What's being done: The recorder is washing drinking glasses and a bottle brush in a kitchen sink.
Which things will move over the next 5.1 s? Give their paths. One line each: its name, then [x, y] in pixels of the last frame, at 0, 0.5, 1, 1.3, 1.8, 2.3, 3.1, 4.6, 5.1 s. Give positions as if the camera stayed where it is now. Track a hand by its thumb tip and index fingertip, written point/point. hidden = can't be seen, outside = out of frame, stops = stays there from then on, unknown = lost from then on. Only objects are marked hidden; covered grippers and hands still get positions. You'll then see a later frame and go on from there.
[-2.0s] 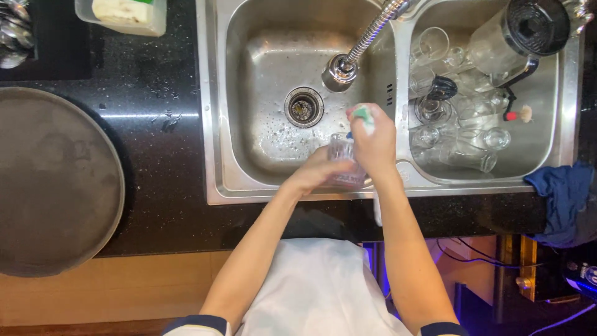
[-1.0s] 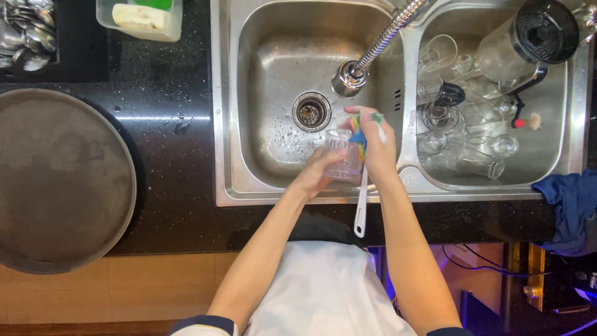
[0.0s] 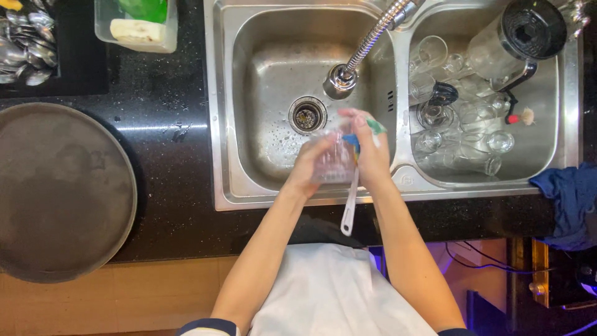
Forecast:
rainbow sponge brush with white handle: [356, 170] [336, 188] [335, 196] [342, 188] [346, 182] [345, 199] [361, 175] [321, 84] [323, 161]
patterned clear glass tumbler: [335, 157] [314, 134] [307, 134] [307, 136] [316, 140] [324, 137] [316, 146] [288, 121] [273, 119]
flexible chrome faucet spout: [342, 78] [342, 78] [342, 78] [342, 78] [342, 78] [342, 78] [342, 78] [293, 23] [299, 24]
left hand: [337, 137]/[346, 137] [307, 126]/[292, 114] [307, 125]/[289, 109] [296, 124]/[291, 114] [304, 127]/[308, 116] [319, 134]/[303, 116] [331, 143]/[299, 123] [319, 127]/[282, 110] [281, 117]/[258, 110]
right hand: [356, 117]/[344, 117] [338, 154]/[331, 140] [326, 163]/[319, 165] [335, 149]/[332, 147] [344, 140]/[340, 138] [340, 165]/[328, 167] [356, 139]/[352, 135] [292, 36]/[292, 47] [309, 132]/[302, 134]

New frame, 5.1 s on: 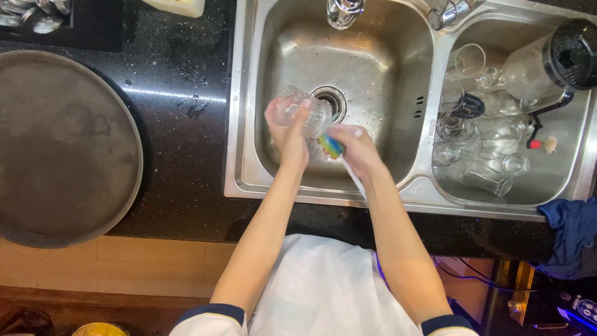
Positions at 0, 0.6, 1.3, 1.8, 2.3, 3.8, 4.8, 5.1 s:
rainbow sponge brush with white handle: [343, 161] [361, 134] [365, 150] [346, 162] [374, 149] [379, 139] [348, 146] [398, 93]
patterned clear glass tumbler: [303, 112] [325, 126] [325, 131] [307, 111] [305, 106] stops
patterned clear glass tumbler: [451, 96] [451, 96] [451, 96] [451, 96] [451, 96] [478, 118] [367, 155] [364, 157]
left hand: [309, 109]/[283, 97] [343, 136]/[319, 105] [335, 142]/[328, 114] [315, 122]/[301, 90] [384, 133]/[374, 136] [393, 130]/[386, 133] [368, 124]/[378, 131] [356, 127]/[368, 139]
right hand: [334, 128]/[325, 130] [351, 125]/[349, 112] [353, 135]/[343, 132] [337, 132]/[330, 128] [400, 128]/[387, 122] [471, 131]/[472, 135] [356, 107]/[354, 114] [436, 64]/[414, 69]

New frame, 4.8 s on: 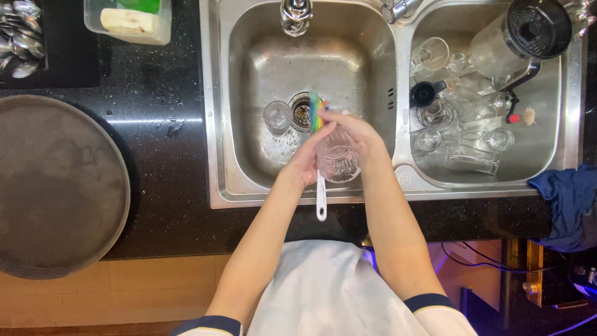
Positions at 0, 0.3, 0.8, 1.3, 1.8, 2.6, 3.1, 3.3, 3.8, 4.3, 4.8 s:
rainbow sponge brush with white handle: [319, 149] [359, 93] [358, 141] [380, 120] [389, 32] [385, 22] [394, 92] [384, 127] [342, 167] [345, 154] [366, 178]
patterned clear glass tumbler: [339, 156] [335, 158] [294, 122] [291, 111] [287, 60] [293, 53] [308, 103] [312, 104] [325, 135] stops
chrome faucet handle: [397, 9] [397, 9] [397, 9] [397, 9] outside outside [392, 12] stops
left hand: [331, 125]/[345, 131] [322, 130]/[337, 140] [319, 123]/[289, 106] [266, 98]/[289, 99] [260, 63]/[283, 63] [267, 54]/[292, 47] [312, 87]/[300, 95] [326, 105]/[297, 87] [319, 118]/[319, 119] [321, 113]/[328, 119] [312, 109]/[323, 115]
right hand: [322, 111]/[322, 119] [388, 61]/[370, 68] [348, 129]/[348, 119] [357, 96]/[362, 98] [369, 22]/[373, 9] [366, 15]/[371, 13] [384, 69]/[378, 80] [360, 111]/[361, 113] [328, 161]/[322, 136] [322, 157]/[325, 137] [315, 163]/[321, 149]

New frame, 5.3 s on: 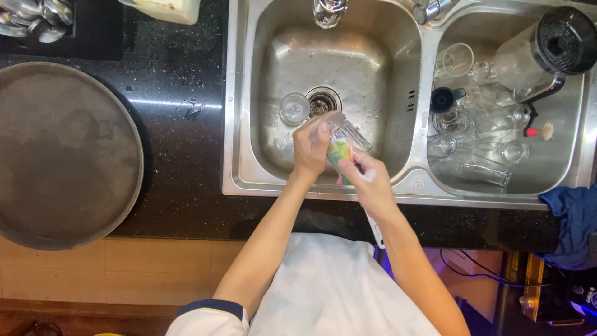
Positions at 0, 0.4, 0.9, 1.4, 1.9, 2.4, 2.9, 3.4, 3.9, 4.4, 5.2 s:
rainbow sponge brush with white handle: [354, 179] [360, 185] [353, 195] [355, 170] [370, 175] [364, 171] [359, 175] [351, 175] [349, 181] [362, 160] [369, 148]
patterned clear glass tumbler: [342, 140] [348, 147] [338, 140] [345, 151] [341, 152] [334, 152] [334, 149] [329, 149] [325, 143] [326, 144] [345, 157]
left hand: [330, 125]/[341, 112] [341, 128]/[348, 114] [324, 114]/[336, 114] [340, 123]/[342, 137] [334, 122]/[339, 137] [326, 124]/[330, 135] [327, 121]/[327, 126] [320, 120]/[324, 130] [317, 115]/[321, 121] [314, 115]/[322, 124] [338, 168]/[345, 169]
right hand: [340, 165]/[334, 154] [350, 161]/[347, 149] [347, 177]/[347, 144] [355, 169]/[349, 165] [353, 163]/[351, 151] [348, 163]/[351, 158] [349, 174]/[349, 165] [350, 169]/[348, 167] [342, 186]/[332, 171] [351, 165]/[345, 147] [349, 171]/[354, 149]

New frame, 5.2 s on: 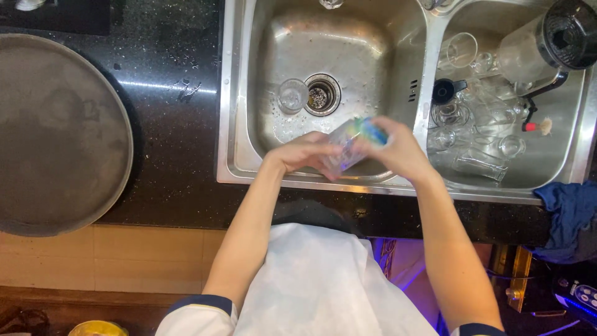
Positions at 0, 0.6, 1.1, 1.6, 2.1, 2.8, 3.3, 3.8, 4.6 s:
rainbow sponge brush with white handle: [371, 137] [371, 166] [384, 160] [379, 160] [381, 163] [389, 166] [383, 148] [366, 160] [378, 148]
patterned clear glass tumbler: [345, 147] [356, 129] [360, 141] [361, 142] [356, 150] [364, 157] [353, 138] [343, 130] [349, 146]
left hand: [339, 157]/[345, 158] [336, 122]/[368, 134] [351, 137]/[372, 148] [344, 133]/[378, 148] [353, 149]/[370, 144] [372, 174]/[378, 160] [366, 150]/[362, 132] [331, 114]/[348, 112] [340, 138]/[365, 140]
right hand: [350, 160]/[356, 138] [391, 110]/[391, 98] [397, 109]/[379, 110] [400, 114]/[379, 108] [399, 116]/[378, 112] [409, 110]/[389, 112] [378, 94]/[368, 97] [365, 115]/[365, 88] [359, 110]/[357, 118]

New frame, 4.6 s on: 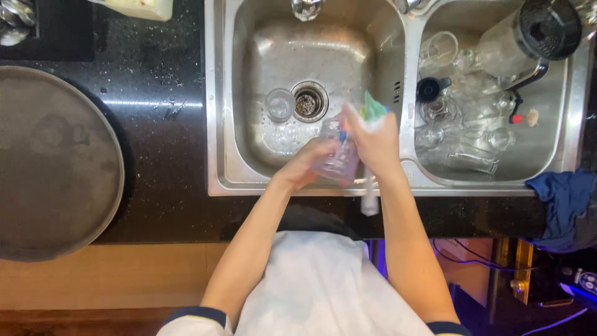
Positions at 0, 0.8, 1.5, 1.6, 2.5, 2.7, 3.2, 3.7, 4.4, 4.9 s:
rainbow sponge brush with white handle: [366, 149] [332, 170] [354, 175] [357, 166] [357, 170] [362, 155] [363, 153] [362, 163] [361, 162] [357, 150]
patterned clear glass tumbler: [337, 149] [316, 108] [316, 112] [322, 117] [311, 118] [324, 130] [336, 138] [337, 147] [336, 143] [322, 137]
left hand: [327, 142]/[353, 142] [328, 114]/[300, 89] [322, 114]/[312, 94] [325, 116]/[317, 97] [334, 131]/[303, 106] [341, 139]/[324, 110] [344, 151]/[330, 113] [331, 157]/[340, 129] [333, 156]/[335, 127] [325, 160]/[310, 132]
right hand: [344, 113]/[343, 121] [332, 140]/[326, 136] [339, 142]/[337, 142] [355, 122]/[350, 123] [353, 125]/[351, 121] [353, 120]/[355, 114] [351, 141]/[353, 124] [335, 160]/[337, 164] [324, 158]/[335, 151] [316, 148]/[320, 143]

